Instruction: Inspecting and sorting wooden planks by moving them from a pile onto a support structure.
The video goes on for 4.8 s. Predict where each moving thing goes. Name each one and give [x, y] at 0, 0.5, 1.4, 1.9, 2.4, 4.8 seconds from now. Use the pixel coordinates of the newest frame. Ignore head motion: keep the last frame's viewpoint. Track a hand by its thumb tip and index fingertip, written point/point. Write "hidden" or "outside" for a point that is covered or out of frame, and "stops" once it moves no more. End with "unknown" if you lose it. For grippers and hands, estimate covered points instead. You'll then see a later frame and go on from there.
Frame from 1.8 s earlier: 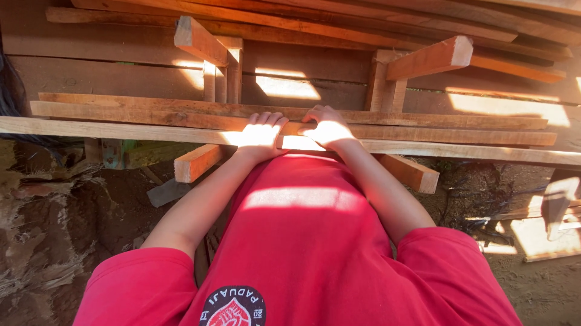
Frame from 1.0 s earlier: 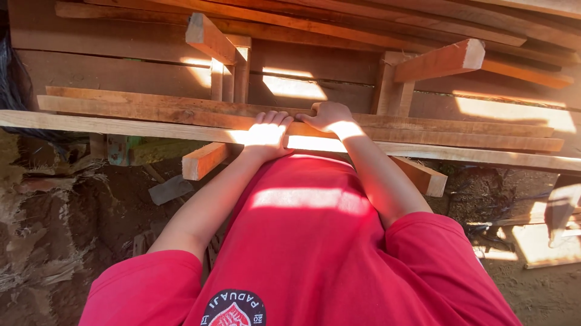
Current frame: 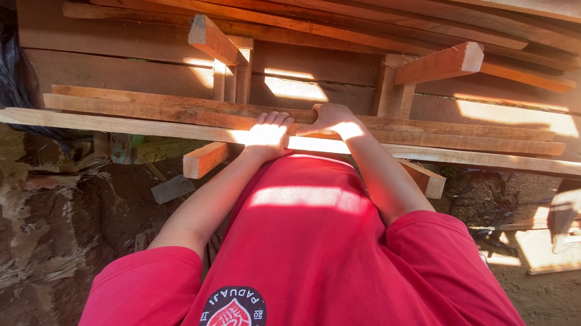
left hand: [291, 151]/[291, 119] [291, 150]/[290, 119] [290, 149]/[290, 119] [290, 148]/[290, 117] [293, 112]/[289, 98] unknown
right hand: [298, 135]/[316, 120] [297, 134]/[315, 120] [298, 115]/[314, 118] [300, 116]/[314, 118] [300, 115]/[313, 117] outside

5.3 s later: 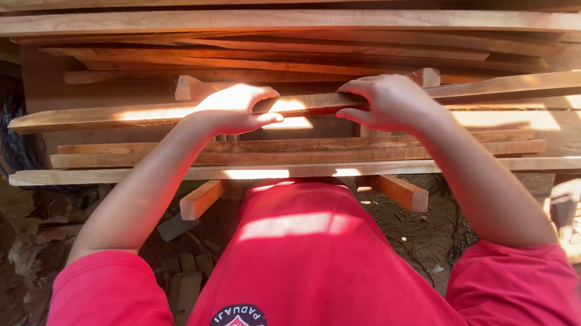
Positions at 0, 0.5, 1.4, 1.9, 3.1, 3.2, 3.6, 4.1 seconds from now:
dark brown plank with a tapered end: [307, 104] [319, 119] [298, 117] [298, 140] [298, 141] [298, 139] [297, 141] [298, 136]
left hand: [278, 121]/[276, 103] [281, 131]/[282, 117] [282, 124]/[277, 112] [280, 144]/[276, 137] [282, 153]/[272, 136] stops
right hand: [345, 114]/[347, 93] [332, 126]/[332, 110] [303, 117]/[312, 109] [301, 147]/[310, 140] [298, 147]/[312, 137] [298, 145]/[311, 135] [299, 147]/[310, 139] [297, 145]/[310, 133]

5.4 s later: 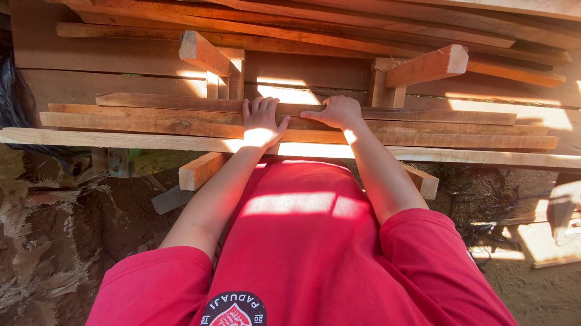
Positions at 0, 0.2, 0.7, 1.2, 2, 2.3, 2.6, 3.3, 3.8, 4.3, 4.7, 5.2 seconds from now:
long pale wooden plank: outside outside outside outside outside [315, 20] [306, 74] [297, 78] [295, 87] [297, 108] [299, 125] [299, 121]
left hand: [289, 120]/[278, 103] [289, 119]/[278, 103] [289, 73]/[281, 73] outside outside [293, 25]/[291, 2] [300, 80]/[296, 70] [296, 81]/[293, 71] [286, 82]/[278, 82] [288, 117]/[280, 99] [285, 136]/[278, 118] [291, 132]/[281, 111]
right hand: [300, 116]/[326, 111] [301, 115]/[326, 115] [325, 61]/[333, 51] outside outside [344, 37]/outside [346, 85]/[355, 70] [327, 87]/[333, 73] [321, 88]/[335, 84] [315, 116]/[327, 101] [318, 133]/[329, 123] [319, 134]/[324, 115]

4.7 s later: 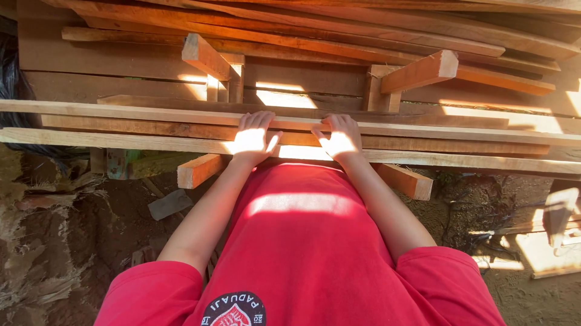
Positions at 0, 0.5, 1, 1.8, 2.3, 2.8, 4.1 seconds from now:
long pale wooden plank: [295, 124] [295, 120] [296, 119] [294, 134] [297, 138] stops
left hand: [280, 134]/[275, 116] [286, 130]/[277, 110] [284, 131]/[279, 111] [284, 143]/[278, 127] [289, 155]/[281, 129] stops
right hand: [314, 132]/[324, 121] [314, 132]/[319, 113] [317, 134]/[319, 116] [310, 146]/[315, 132] [315, 149]/[312, 132] [309, 152]/[309, 133] [297, 158]/[306, 132]

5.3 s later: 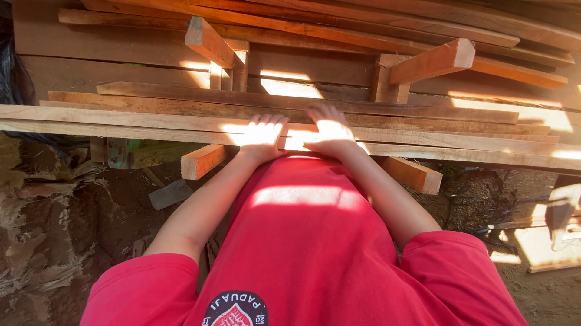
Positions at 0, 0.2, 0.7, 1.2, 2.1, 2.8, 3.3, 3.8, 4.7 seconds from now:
tan plank with a pointed end: hidden hidden hidden hidden hidden outside [319, 31] [301, 62] [306, 72]
left hand: [285, 152]/[287, 118] [286, 151]/[286, 116] [308, 117]/[292, 95] [300, 87]/[285, 92] outside outside [270, 40]/[268, 27] [271, 72]/[271, 58] [291, 82]/[273, 60]
right hand: [299, 139]/[307, 111] [298, 104]/[313, 97] [302, 105]/[312, 99] [301, 96]/[312, 92] unknown

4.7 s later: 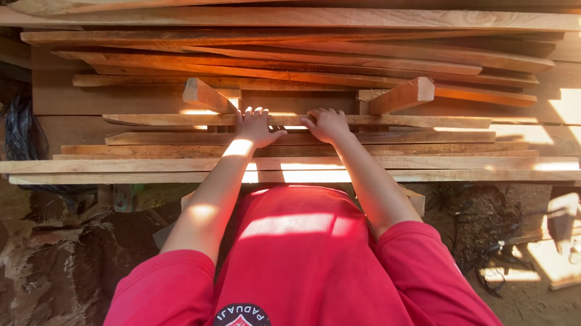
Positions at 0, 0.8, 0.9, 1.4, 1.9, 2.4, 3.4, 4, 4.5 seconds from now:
tan plank with a pointed end: [298, 120] [306, 128] [304, 128] [302, 142] [305, 146] [301, 150] [302, 155] stops
left hand: [284, 131]/[266, 111] [293, 160]/[285, 154] [294, 162]/[286, 156] [295, 168]/[286, 160] [291, 161]/[284, 141] [290, 164]/[283, 145] [289, 159]/[286, 150] stops
right hand: [302, 119]/[310, 114] [305, 137]/[312, 121] [305, 137]/[313, 116] [304, 153]/[314, 139] [303, 151]/[308, 144] [300, 151]/[306, 148] [302, 160]/[307, 151] [300, 157]/[307, 154] [304, 156]/[307, 149]

